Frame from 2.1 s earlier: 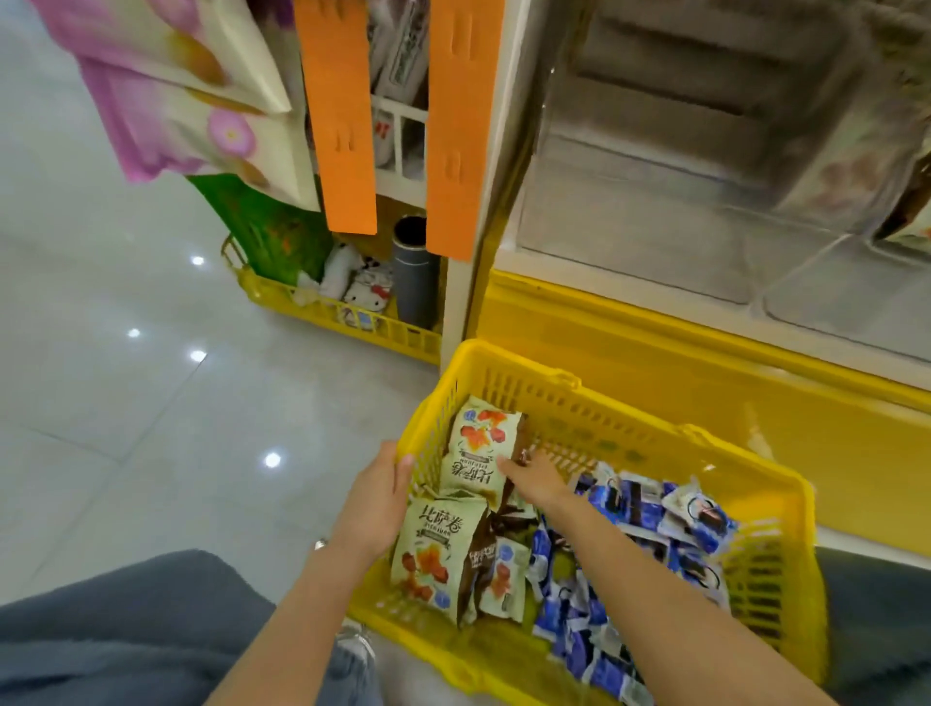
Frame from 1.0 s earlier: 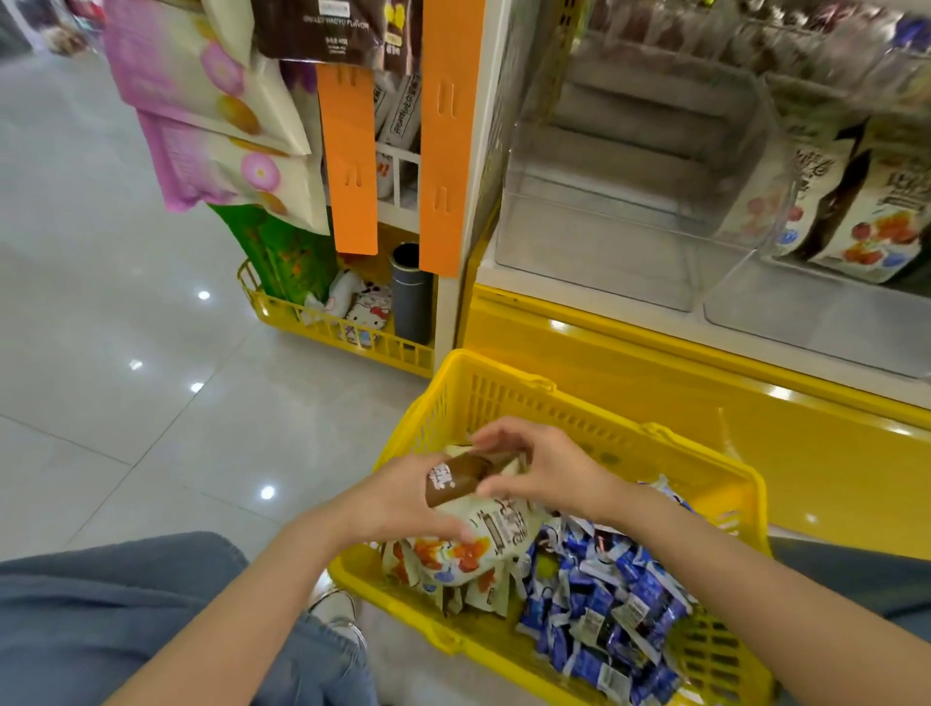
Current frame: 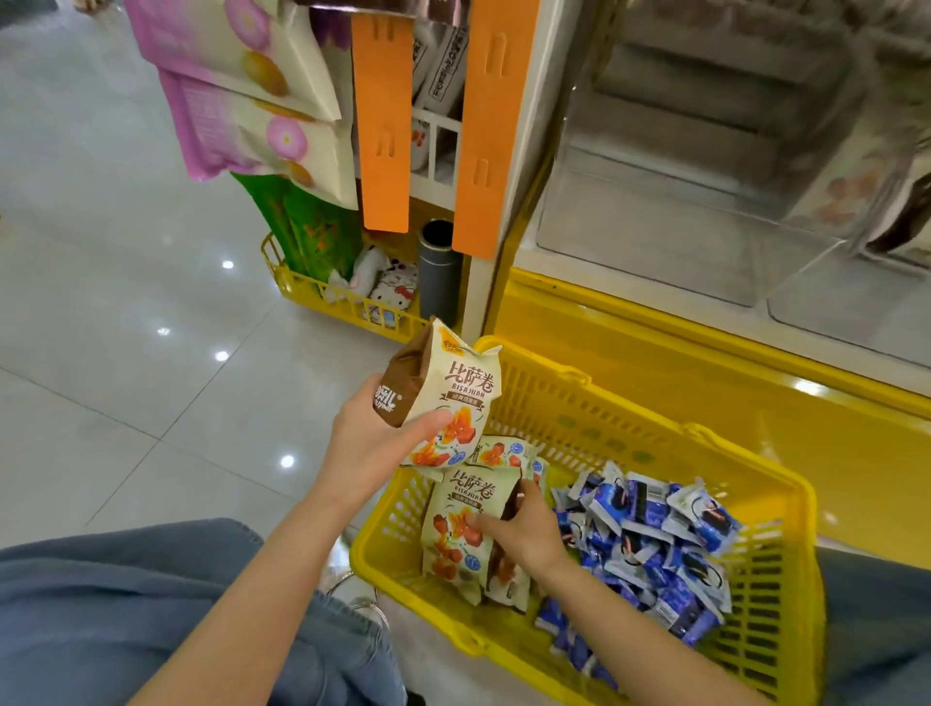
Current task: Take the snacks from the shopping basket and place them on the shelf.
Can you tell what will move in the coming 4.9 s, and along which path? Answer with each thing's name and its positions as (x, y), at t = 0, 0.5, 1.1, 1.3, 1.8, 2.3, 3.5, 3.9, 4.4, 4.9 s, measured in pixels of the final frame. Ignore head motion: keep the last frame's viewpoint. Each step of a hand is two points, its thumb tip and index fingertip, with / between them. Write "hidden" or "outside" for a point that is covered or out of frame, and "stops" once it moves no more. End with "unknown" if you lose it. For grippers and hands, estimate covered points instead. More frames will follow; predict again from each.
cream and brown snack bag: (441, 399) (664, 257) (830, 205) (819, 207) (821, 201) (831, 254) outside outside outside outside
cream and brown snack bag: (468, 527) (772, 347) outside outside (884, 212) (916, 197) stops
left hand: (450, 414)/(425, 384) (691, 272)/(630, 221) (868, 215)/(797, 185) (864, 206)/(792, 182) (874, 195)/(798, 175) (878, 246)/(816, 218) outside outside (930, 319)/outside (507, 391)/(509, 369)
right hand: (465, 518)/(496, 482) (791, 356)/(831, 306) outside outside (885, 206)/(929, 167) outside outside outside outside (665, 460)/(652, 435)

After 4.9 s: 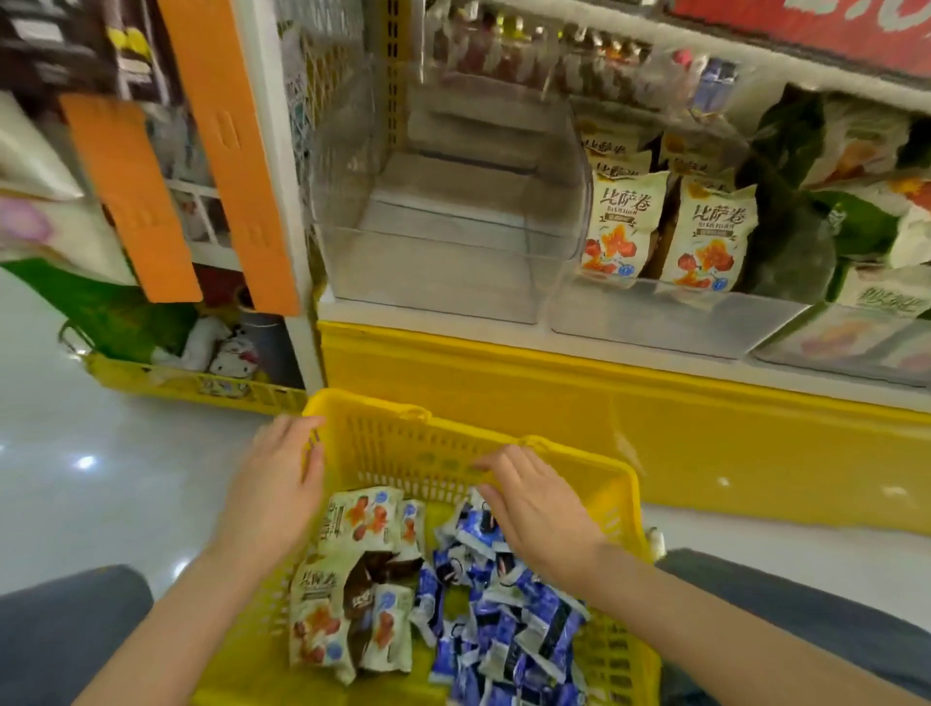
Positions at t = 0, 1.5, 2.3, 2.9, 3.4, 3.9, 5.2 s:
cream and brown snack bag: (364, 523) (393, 542) (257, 503) (268, 496) (376, 445) (487, 289) (540, 281)
cream and brown snack bag: (329, 614) (329, 614) (325, 614) (353, 611) (465, 461) (621, 296) (629, 270)
left hand: (321, 446)/(326, 422) (382, 550)/(355, 477) (250, 499)/(226, 492) (257, 488)/(244, 481) (361, 431)/(373, 416) (480, 252)/(479, 257) (543, 250)/(528, 246)
right hand: (476, 481)/(469, 458) (404, 478)/(408, 471) (335, 635)/(349, 581) (339, 600)/(373, 559) (452, 467)/(451, 460) (634, 270)/(645, 257) (639, 235)/(692, 182)

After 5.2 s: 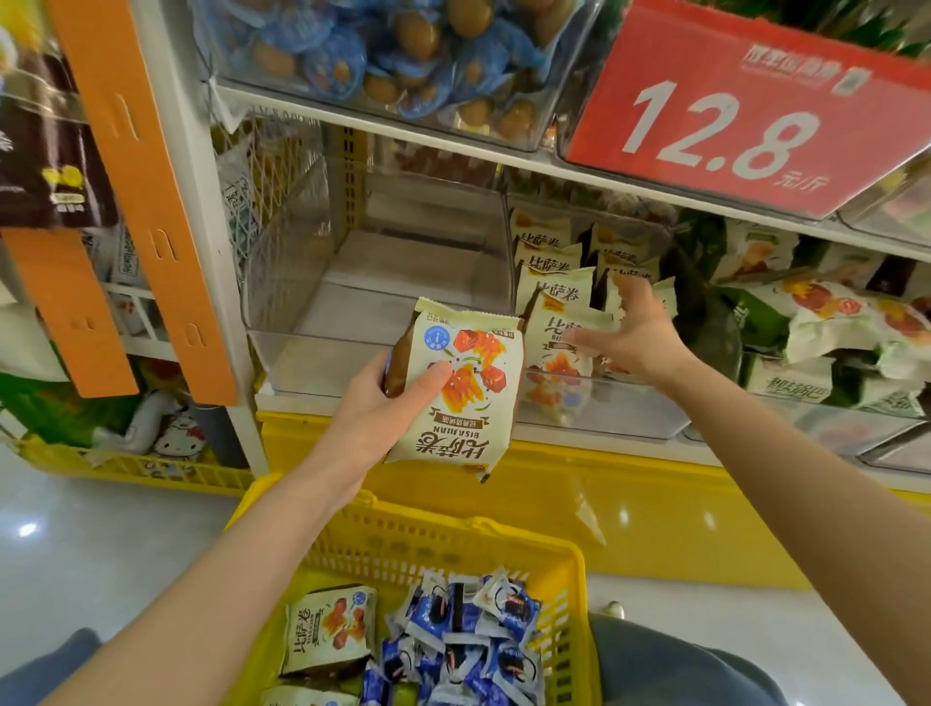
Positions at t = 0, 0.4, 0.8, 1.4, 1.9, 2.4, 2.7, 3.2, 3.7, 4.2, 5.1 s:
cream and brown snack bag: (458, 387) (576, 474) (692, 400) (687, 455) (734, 307) (651, 362) (653, 391) stops
cream and brown snack bag: (308, 697) (308, 697) (308, 697) (308, 697) (308, 697) (308, 697) (308, 697) (308, 697) (308, 697) outside (189, 558)
left hand: (451, 369)/(446, 354) (577, 464)/(543, 411) (634, 432)/(601, 396) (684, 469)/(681, 403) (592, 407)/(587, 365) (587, 409)/(585, 361) (576, 412)/(578, 355) (320, 533)/(326, 494) (155, 630)/(163, 658) (161, 620)/(170, 654) (195, 560)/(170, 557)
right hand: (562, 331)/(610, 279) (551, 481)/(538, 396) (697, 392)/(666, 373) (650, 488)/(649, 392) (705, 310)/(756, 268) (640, 362)/(640, 306) (643, 374)/(648, 341) (509, 490)/(512, 470) (336, 690)/(345, 658) (321, 704)/outside (308, 585)/(302, 580)

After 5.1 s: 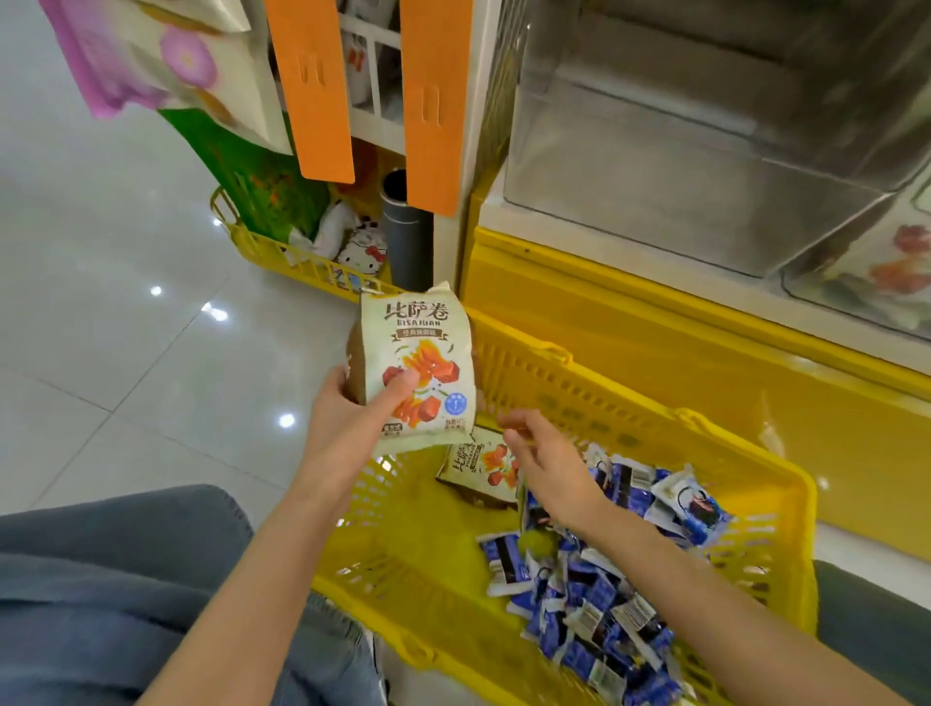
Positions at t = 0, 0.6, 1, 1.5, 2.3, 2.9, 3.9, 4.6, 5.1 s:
cream and brown snack bag: (887, 262) (887, 262) (887, 262) (887, 262) (887, 262) (887, 262) outside outside outside
cream and brown snack bag: (415, 368) (436, 356) (438, 385) (487, 417) outside outside outside outside outside
cream and brown snack bag: (483, 466) (477, 485) (488, 501) (611, 477) outside outside hidden hidden hidden
left hand: (418, 373)/(389, 362) (427, 358)/(409, 352) (427, 378)/(409, 375) (486, 413)/(453, 400) (911, 287)/(860, 254) outside (867, 135)/(841, 108) outside (864, 173)/(826, 190)
right hand: (503, 427)/(493, 420) (476, 503)/(505, 454) (484, 511)/(519, 501) (622, 476)/(623, 464) outside outside outside outside outside

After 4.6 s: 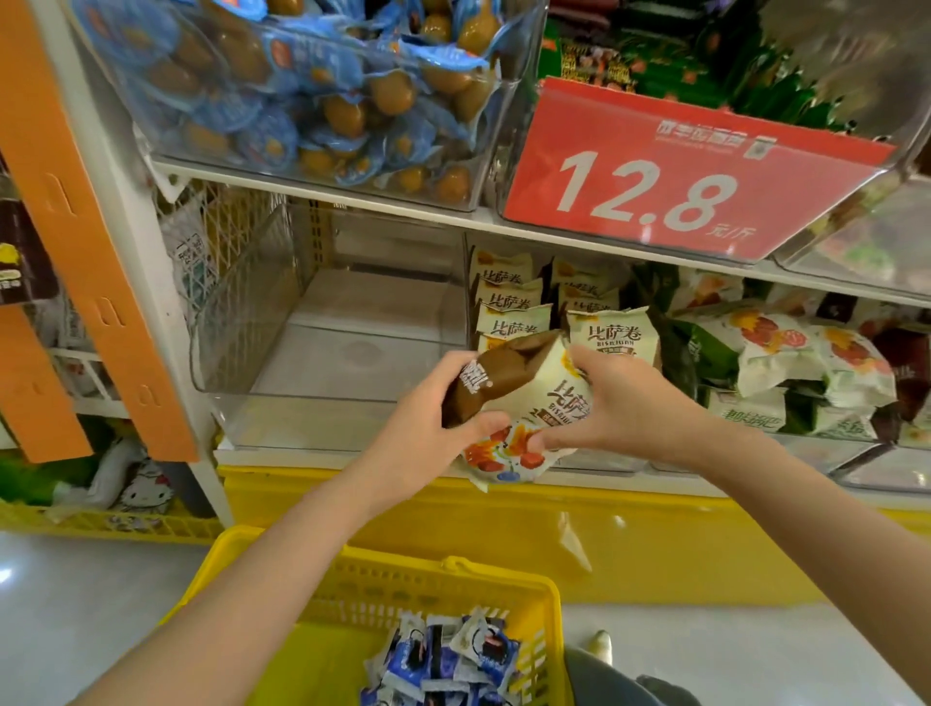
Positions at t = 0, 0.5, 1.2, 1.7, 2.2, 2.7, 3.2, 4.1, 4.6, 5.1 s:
cream and brown snack bag: hidden hidden hidden hidden hidden hidden (614, 406) (610, 385) (635, 373) hidden
cream and brown snack bag: (521, 408) (549, 352) (507, 389) (512, 393) (579, 375) (582, 346) (582, 346) (582, 346) (582, 346) (582, 368)
cream and brown snack bag: (614, 342) (614, 342) (614, 342) (614, 342) (659, 365) (782, 420) (587, 410) (565, 406) (635, 475) (653, 379)
left hand: (509, 415)/(504, 364) (435, 397)/(436, 401) (429, 396)/(431, 408) (433, 395)/(438, 398) (572, 371)/(582, 335) (687, 452)/(648, 361) (545, 442)/(514, 373) (552, 441)/(516, 377) (637, 501)/(614, 419) (566, 353)/(564, 316)
right hand: (521, 451)/(535, 387) (563, 381)/(599, 348) (495, 398)/(521, 339) (483, 397)/(502, 327) (626, 328)/(635, 301) (683, 360)/(679, 360) (601, 391)/(603, 340) (590, 395)/(590, 333) (605, 515)/(592, 399) (645, 378)/(642, 315)

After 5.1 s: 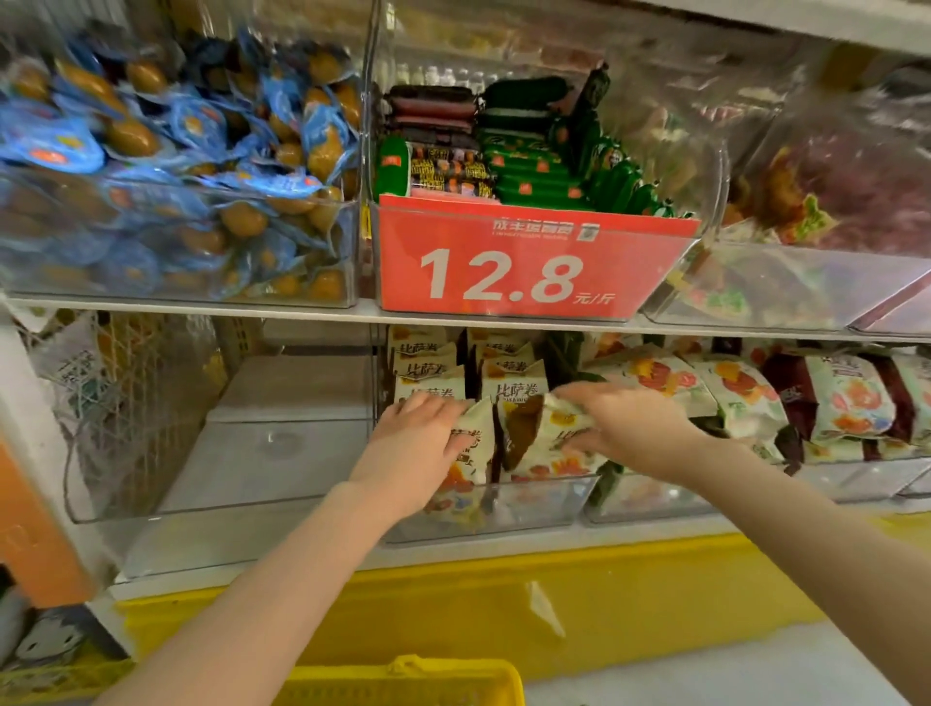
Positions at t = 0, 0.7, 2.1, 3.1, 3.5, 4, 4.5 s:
cream and brown snack bag: (463, 451) (446, 458) (433, 458) (433, 457) (441, 467) (462, 464) (421, 497)
cream and brown snack bag: (550, 444) (541, 453) (536, 460) stops
left hand: (474, 425)/(472, 386) (450, 423)/(459, 387) (338, 482)/(350, 473) (438, 427)/(437, 416) (437, 444)/(430, 423) (455, 453)/(470, 410) (375, 544)/(386, 517)
right hand: (555, 438)/(545, 375) (532, 452)/(521, 394) (405, 413)/(420, 388) (453, 405)/(454, 398) (443, 383)/(440, 389) (527, 449)/(531, 422) (508, 505)/(509, 482)

